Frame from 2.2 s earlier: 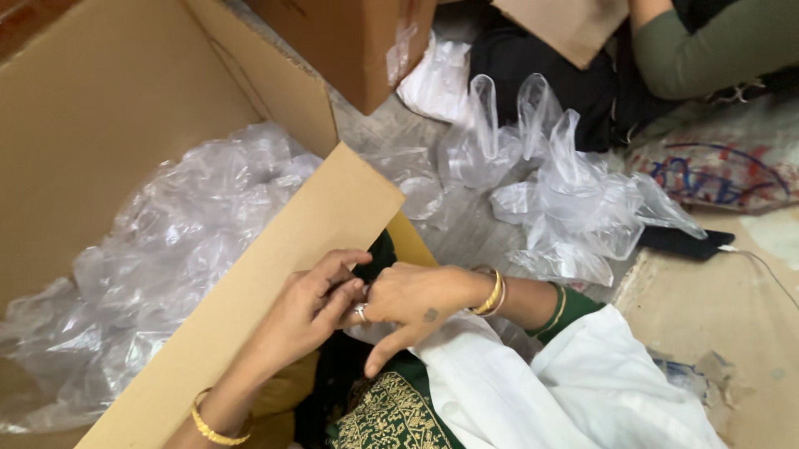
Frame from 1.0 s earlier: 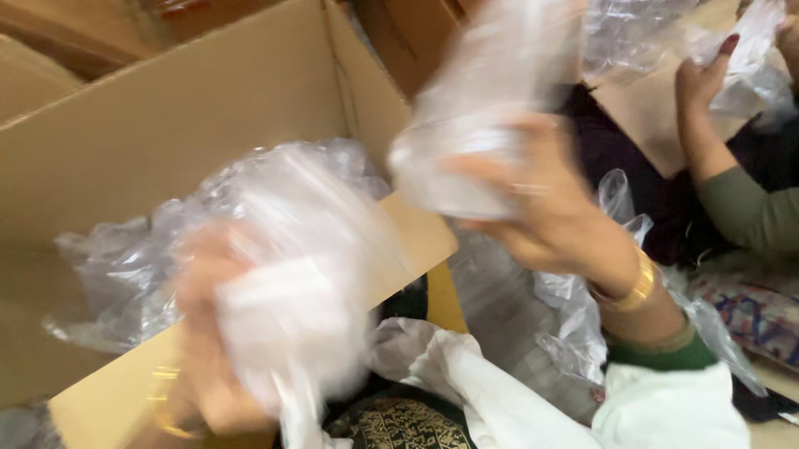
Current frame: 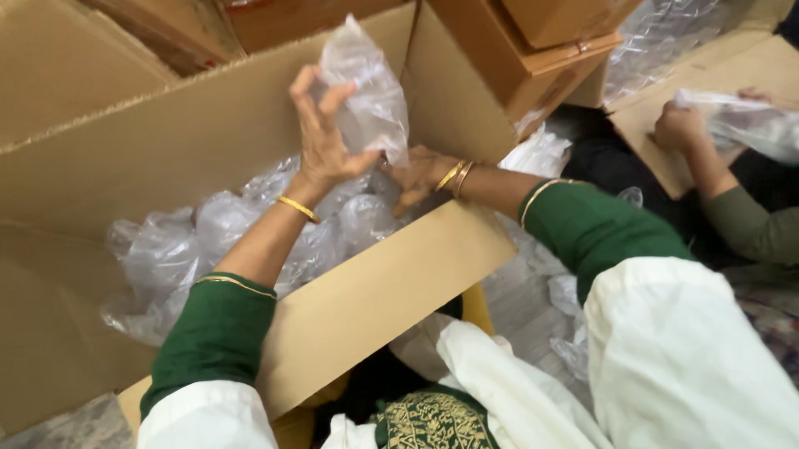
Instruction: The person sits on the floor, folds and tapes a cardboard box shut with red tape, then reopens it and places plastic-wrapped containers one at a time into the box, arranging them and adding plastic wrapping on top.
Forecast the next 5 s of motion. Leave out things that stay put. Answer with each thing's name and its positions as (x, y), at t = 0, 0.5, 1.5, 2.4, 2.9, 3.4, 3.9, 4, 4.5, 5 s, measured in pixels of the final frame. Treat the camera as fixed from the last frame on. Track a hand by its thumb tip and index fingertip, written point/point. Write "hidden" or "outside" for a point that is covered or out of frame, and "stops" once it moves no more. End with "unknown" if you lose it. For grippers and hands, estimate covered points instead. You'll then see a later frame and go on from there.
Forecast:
plastic-wrapped clear container: (366, 106) (428, 114) (403, 137) hidden hidden hidden hidden hidden hidden hidden
plastic-wrapped white-lidded container: hidden hidden hidden (504, 281) (502, 267) (237, 222) (179, 301) stops
plastic-wrapped white-lidded container: hidden hidden hidden (565, 245) (558, 242) (536, 140) (300, 222) (269, 233) (248, 260) (248, 260)
left hand: (385, 147)/(353, 88) (426, 153)/(410, 90) (419, 173)/(424, 127) (441, 232)/(442, 202) (493, 309)/(514, 283) (246, 260)/(236, 196) (246, 282)/(251, 265) (203, 359)/(202, 344) outside (114, 380)/(33, 411)
right hand: (398, 214)/(386, 174) (404, 197)/(404, 159) (402, 272)/(408, 236) (550, 249)/(562, 228) (526, 241)/(548, 223) (550, 172)/(582, 114) (285, 253)/(260, 223) (289, 245)/(256, 212) (235, 301)/(191, 265) (272, 289)/(244, 256)

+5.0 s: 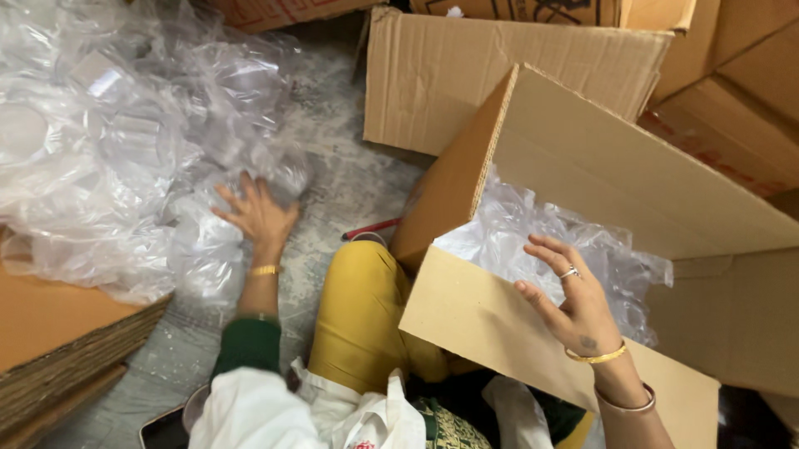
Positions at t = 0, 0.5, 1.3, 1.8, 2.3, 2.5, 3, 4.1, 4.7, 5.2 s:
plastic-wrapped clear container: (281, 177) (317, 193) (600, 254) (577, 187) (520, 198) (509, 193) (524, 197) stops
plastic-wrapped clear container: hidden hidden (521, 386) (516, 170) (467, 165) (469, 165) (482, 175) stops
plastic-wrapped clear container: hidden hidden hidden hidden (267, 246) (267, 246) (212, 219) (593, 264) (570, 277) (570, 277)
plastic-wrapped clear container: hidden hidden hidden hidden hidden hidden hidden (152, 212) (254, 206) (642, 223)
left hand: (301, 200)/(258, 166) (334, 237)/(328, 194) (481, 371)/(531, 301) (510, 200)/(542, 173) (469, 159)/(462, 158) (478, 181)/(473, 173) (250, 233)/(198, 196) (227, 222)/(156, 184) (272, 243)/(200, 204) (261, 245)/(262, 229)
right hand: (520, 288)/(528, 250) (520, 309)/(526, 270) (694, 308)/(597, 228) (548, 211)/(609, 163) (470, 239)/(490, 189) (459, 242)/(471, 189) (467, 247)/(476, 198) (591, 271)/(590, 235) (497, 294)/(539, 226) (641, 237)/(645, 208)

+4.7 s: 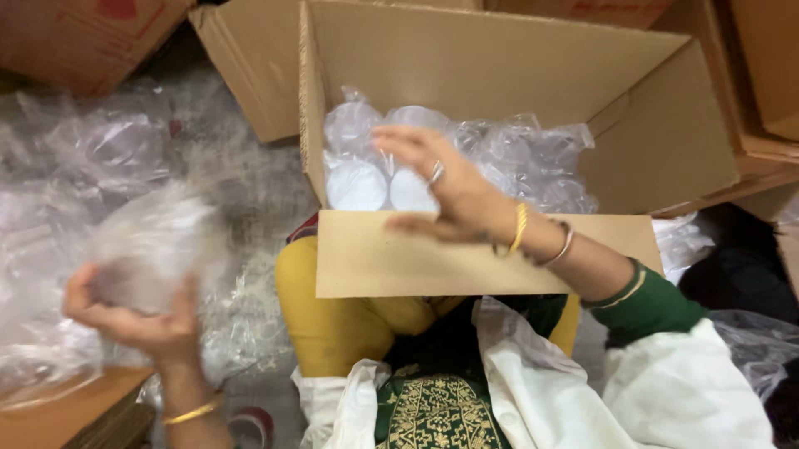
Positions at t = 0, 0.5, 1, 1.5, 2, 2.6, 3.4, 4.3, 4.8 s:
plastic-wrapped clear container: (152, 256) (510, 103) (473, 133) stops
clear plastic bag: hidden (228, 223) (261, 330) (262, 330) (308, 371) (435, 366) (433, 405) (401, 367) (380, 356)
clear round plastic container: hidden hidden hidden hidden hidden (188, 331) (350, 321) stops
left hand: (192, 280)/(102, 276) (196, 285)/(187, 271) (216, 342)/(203, 336) (190, 335)/(197, 329) (69, 340)/(76, 340) (223, 313)/(158, 287) (349, 364)/(338, 318) (335, 355)/(340, 346) (325, 358)/(318, 338)
right hand: (394, 231)/(388, 153) (519, 115)/(516, 86) (417, 206)/(408, 154) (328, 312)/(305, 244) (398, 324)/(360, 323) (397, 323)/(377, 309) (393, 424)/(394, 425) (397, 310)/(394, 321) (395, 316)/(404, 313)

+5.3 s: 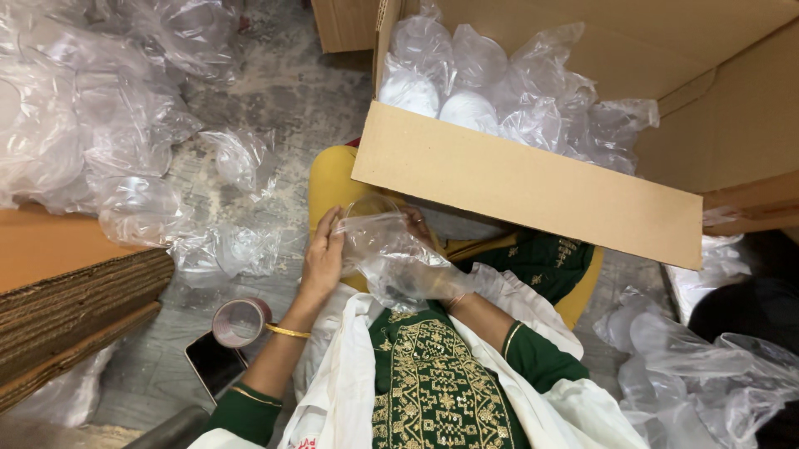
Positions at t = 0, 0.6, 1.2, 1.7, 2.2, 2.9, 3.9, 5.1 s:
clear plastic bag: (393, 256) (362, 258) (458, 274) (673, 102) hidden hidden hidden hidden
clear round plastic container: (372, 224) (359, 246) (475, 309) (673, 97) (633, 124) (585, 158) stops
plastic-wrapped clear container: (141, 212) (141, 212) (141, 212) (141, 212) (214, 165) (595, 113) (595, 96) (595, 96)
plastic-wrapped clear container: (243, 249) (243, 249) (243, 249) (243, 249) (267, 249) (294, 248) (535, 133) (642, 137)
left hand: (338, 226)/(335, 208) (329, 234)/(347, 236) (404, 152)/(401, 144) (229, 215)/(187, 190) (238, 185)/(171, 165) (304, 266)/(277, 219) (382, 203)/(318, 130) (276, 171)/(242, 128)
right hand: (394, 226)/(390, 221) (392, 228)/(375, 229) (488, 330)/(417, 272) (631, 144)/(648, 129) (542, 145)/(565, 92) (603, 121)/(621, 123) (513, 204)/(551, 104) (615, 200)/(624, 147)

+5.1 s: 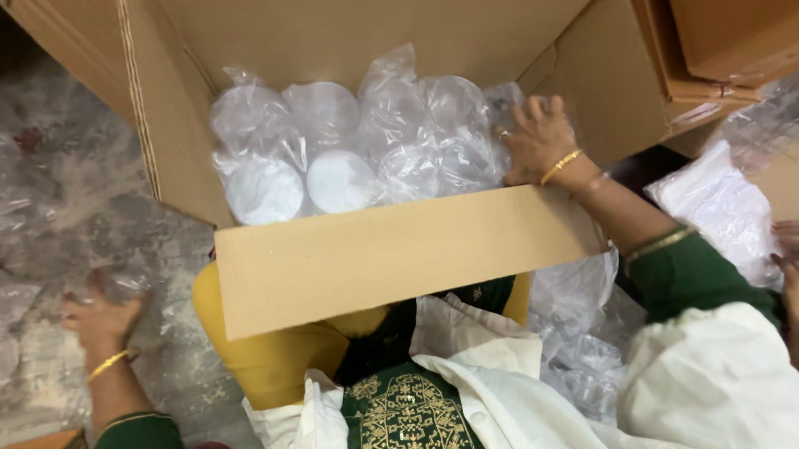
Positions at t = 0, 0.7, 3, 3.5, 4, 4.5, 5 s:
plastic-wrapped clear container: (125, 284) (64, 335) hidden hidden hidden hidden hidden
left hand: (158, 283)/(89, 254) (86, 324)/outside outside (81, 294)/(4, 287) (74, 281)/outside (113, 257)/(12, 253) (117, 350)/outside
right hand: (514, 178)/(503, 123) (467, 169)/(479, 96) (347, 205)/(319, 146) (351, 200)/(326, 144) (343, 190)/(321, 139) (344, 176)/(336, 137) (296, 250)/(253, 195)

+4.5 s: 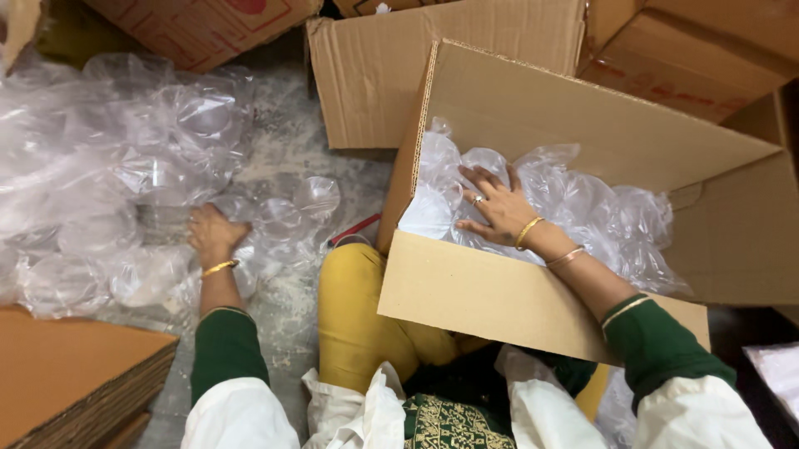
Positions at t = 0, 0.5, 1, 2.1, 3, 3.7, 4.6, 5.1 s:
plastic-wrapped clear container: hidden (190, 292) (478, 225) (450, 140) stops
plastic-wrapped clear container: hidden (306, 242) (306, 242) (369, 248) (446, 208) (435, 202) stops
plastic-wrapped clear container: hidden hidden hidden hidden (310, 188) (519, 199) (499, 215) (499, 215)
plastic-wrapped clear container: hidden hidden hidden hidden hidden hidden (435, 305) (505, 152)
left hand: (263, 218)/(205, 188) (239, 289)/(155, 290) (322, 238)/(286, 198) (365, 291)/(270, 261) (328, 203)/(286, 169) (354, 227)/(313, 175) (385, 305)/(353, 239) (301, 241)/(252, 197)
right hand: (460, 226)/(464, 193) (431, 263)/(425, 209) (504, 231)/(516, 177) (399, 299)/(414, 209) (458, 193)/(468, 175) (550, 196)/(536, 183) (453, 313)/(457, 225) (498, 168)/(513, 164)

